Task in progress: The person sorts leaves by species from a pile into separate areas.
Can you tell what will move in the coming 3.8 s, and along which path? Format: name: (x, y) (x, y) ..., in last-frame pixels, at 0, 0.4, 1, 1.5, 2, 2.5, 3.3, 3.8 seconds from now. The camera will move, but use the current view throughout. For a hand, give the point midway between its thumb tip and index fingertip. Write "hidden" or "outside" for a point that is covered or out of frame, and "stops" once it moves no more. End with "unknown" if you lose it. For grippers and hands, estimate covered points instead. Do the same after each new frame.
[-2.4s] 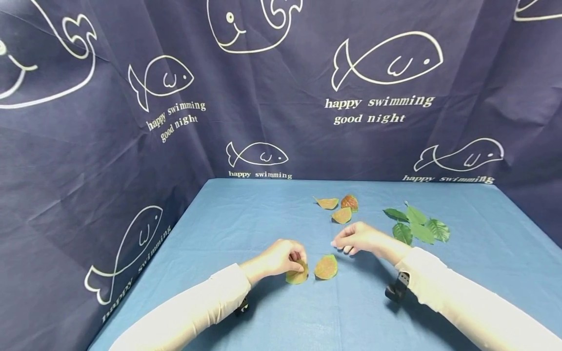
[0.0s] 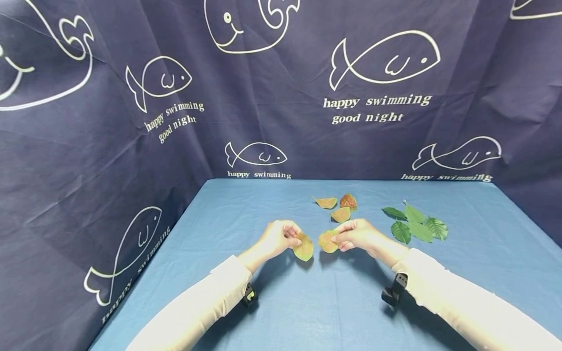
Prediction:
yellow-green leaf: (304, 249) (302, 241) (295, 227) (293, 218) (293, 209) (298, 204) (305, 204) hidden
yellow-orange leaf: (328, 242) (329, 233) (322, 222) (322, 204) (322, 204) (323, 207) (324, 211) hidden
left hand: (306, 241) (304, 234) (297, 222) (294, 214) (293, 205) (299, 200) (306, 202) unknown
right hand: (337, 240) (338, 230) (332, 218) (335, 204) (335, 203) (335, 206) (336, 209) unknown

